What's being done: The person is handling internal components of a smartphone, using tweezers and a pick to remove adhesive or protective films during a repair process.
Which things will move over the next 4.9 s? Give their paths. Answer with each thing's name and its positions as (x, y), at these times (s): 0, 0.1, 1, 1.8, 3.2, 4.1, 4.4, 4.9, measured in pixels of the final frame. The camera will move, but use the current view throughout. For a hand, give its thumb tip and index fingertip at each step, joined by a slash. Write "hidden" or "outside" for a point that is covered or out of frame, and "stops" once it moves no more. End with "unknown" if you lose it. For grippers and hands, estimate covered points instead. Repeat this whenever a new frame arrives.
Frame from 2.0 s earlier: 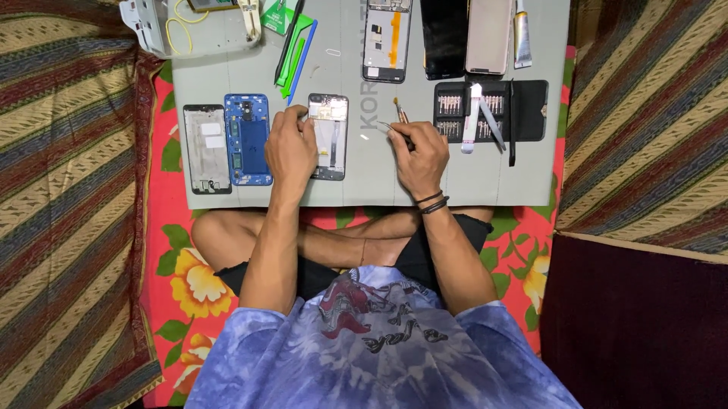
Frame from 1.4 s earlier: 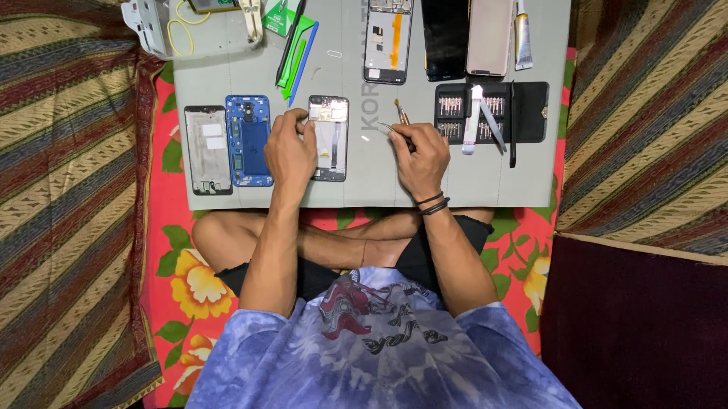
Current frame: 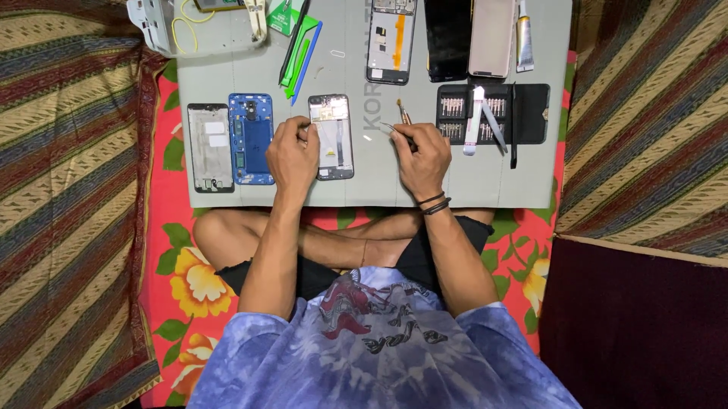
curved metal tweezers: (392, 130) (392, 130) hidden (407, 51) (395, 58) stops
right hand: (392, 130)/(394, 127) (393, 130)/(394, 128) (414, 82)/(414, 81) (408, 53)/(412, 49) (397, 58)/(399, 56) stops

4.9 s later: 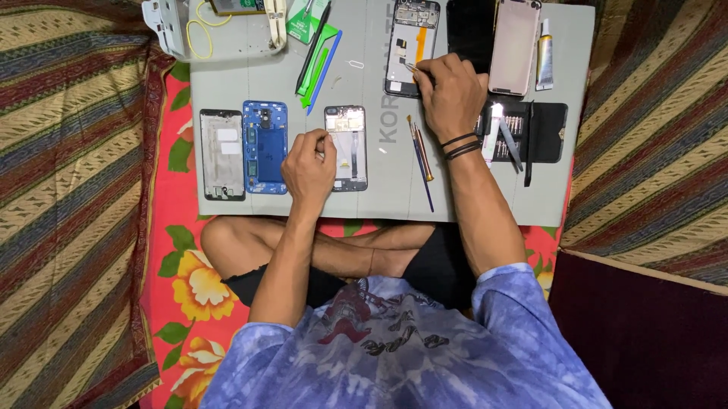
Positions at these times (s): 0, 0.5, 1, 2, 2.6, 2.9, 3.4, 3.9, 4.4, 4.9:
curved metal tweezers: (415, 68) (416, 68) (419, 101) (432, 232) (434, 233) (433, 235) (434, 234) (436, 236) (440, 233) (441, 226)
left hand: (326, 139)/(326, 135) (327, 139)/(326, 135) (337, 138)/(338, 133) (414, 231)/(413, 217) (417, 234)/(417, 220) (417, 234)/(417, 220) (419, 233)/(420, 220) (415, 231)/(419, 224) (414, 228)/(421, 222) (415, 221)/(421, 215)
right hand: (417, 70)/(421, 65) (419, 70)/(422, 67) (437, 134)/(443, 128) (444, 229)/(454, 220) (444, 233)/(451, 228) (443, 232)/(450, 227) (448, 230)/(452, 228) (449, 232)/(450, 229) (456, 228)/(454, 224) (456, 223)/(454, 220)

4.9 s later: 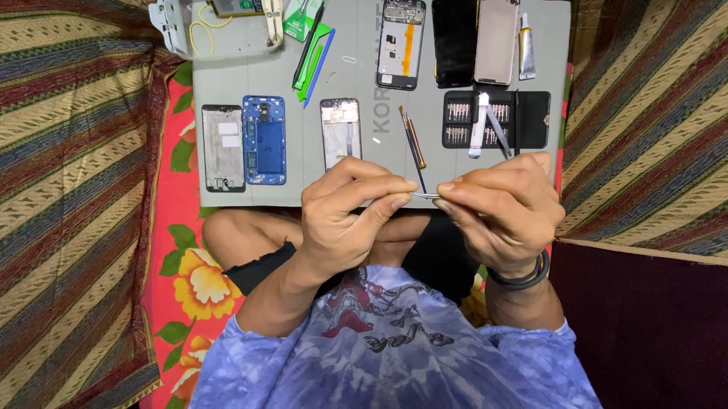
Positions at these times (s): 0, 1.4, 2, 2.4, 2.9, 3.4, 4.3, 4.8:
opened black phone with black flex cable: (341, 139) (350, 137) (358, 139) (384, 162) (414, 202) stops
curved metal tweezers: (429, 195) (398, 153) (419, 146) (396, 139) (357, 161) (352, 176) (344, 179) (342, 188)
left hand: (405, 192)/(410, 185) (366, 157)/(325, 113) (362, 136)/(350, 129) (373, 158)/(376, 133) (396, 209)/(402, 159) (399, 212)/(401, 155) (401, 211)/(402, 156) (402, 212)/(402, 161)
right hand: (443, 193)/(441, 190) (412, 149)/(412, 144) (421, 143)/(423, 138) (408, 145)/(405, 141) (419, 165)/(411, 169) (428, 165)/(419, 177) (426, 169)/(418, 176) (429, 170)/(425, 177)

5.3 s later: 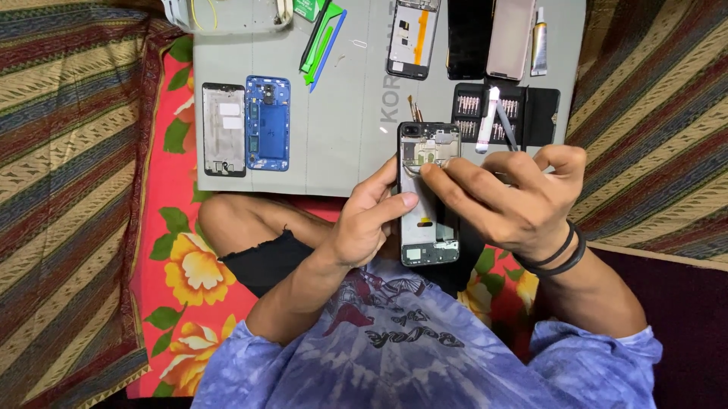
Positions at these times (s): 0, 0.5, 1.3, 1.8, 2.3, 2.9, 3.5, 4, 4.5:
opened black phone with black flex cable: (429, 194) (420, 188) (339, 160) (345, 162) (373, 168) (389, 186) (344, 153) (354, 146) (359, 147)
curved metal tweezers: (421, 170) (429, 132) (432, 117) (433, 120) (433, 120) (433, 120) (433, 120) (433, 120) (441, 117)
copper precision screwdriver: (420, 116) (420, 116) (420, 116) (420, 122) (437, 105) (458, 123) (409, 140) (408, 133) (382, 170)
thin blue-handled brush: (413, 109) (413, 109) (413, 109) (413, 116) (422, 124) stops
left hand: (412, 199)/(416, 149) (400, 196)/(414, 149) (323, 156)/(323, 124) (342, 164)/(334, 129) (356, 161)/(381, 137) (342, 158)/(402, 133) (345, 153)/(340, 133) (354, 144)/(350, 126) (358, 147)/(354, 131)
right hand: (450, 158)/(443, 166) (456, 145)/(455, 142) (426, 123)/(434, 112) (419, 130)/(430, 132) (439, 109)/(446, 113) (474, 124)/(482, 108) (409, 143)/(414, 139) (409, 136)/(418, 129) (435, 120)/(443, 120)

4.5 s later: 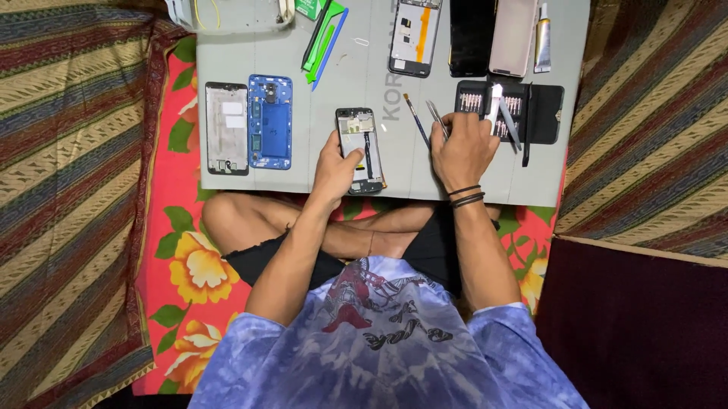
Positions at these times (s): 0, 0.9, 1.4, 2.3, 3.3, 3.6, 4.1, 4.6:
opened black phone with black flex cable: (359, 151) (346, 148) (342, 150) (370, 158) (414, 204) (419, 215) stops
curved metal tweezers: (440, 124) (395, 171) (432, 154) (497, 122) (418, 212) (408, 232) (410, 243) (413, 233)
copper precision screwdriver: (382, 174) (375, 160) (408, 135) (487, 104) (479, 126) stops
left hand: (358, 151)/(354, 134) (341, 149)/(339, 134) (336, 151)/(333, 133) (363, 158)/(364, 142) (404, 213)/(411, 164) (404, 231)/(418, 179) stops
right hand: (436, 124)/(445, 124) (383, 183)/(393, 175) (417, 156)/(425, 156) (484, 120)/(494, 129) (438, 188)/(434, 174) (437, 190)/(437, 176) stops

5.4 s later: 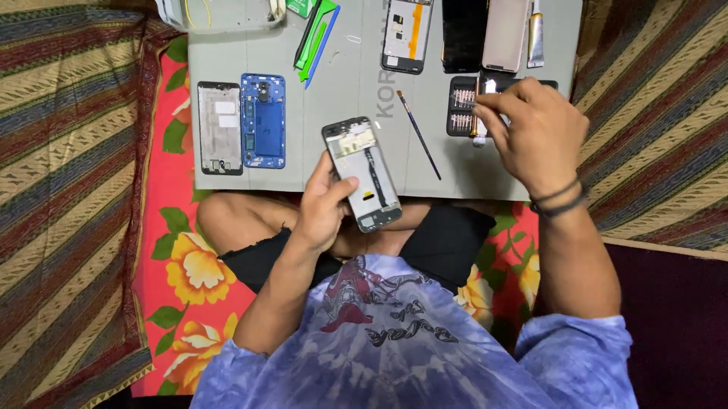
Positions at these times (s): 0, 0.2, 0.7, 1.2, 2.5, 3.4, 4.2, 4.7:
opened black phone with black flex cable: (362, 174) (353, 174) (354, 173) (354, 173) (352, 171) (369, 151) (403, 193) (405, 192)
curved metal tweezers: (473, 103) (461, 106) (442, 102) (443, 101) (395, 131) (419, 129) (427, 174) (431, 170)
tiny silvery strip: (378, 125) (378, 125) (378, 125) (378, 125) (378, 125) (397, 116) hidden hidden
left hand: (353, 185)/(353, 148) (347, 180)/(342, 150) (349, 179)/(344, 149) (350, 178)/(345, 148) (343, 172)/(342, 148) (360, 150)/(355, 125) (387, 182)/(394, 144) (387, 185)/(393, 146)
right hand: (481, 102)/(484, 96) (470, 105)/(473, 104) (449, 104)/(451, 102) (450, 103)/(455, 99) (401, 135)/(404, 133) (422, 137)/(418, 132) (441, 174)/(436, 174) (447, 176)/(442, 165)

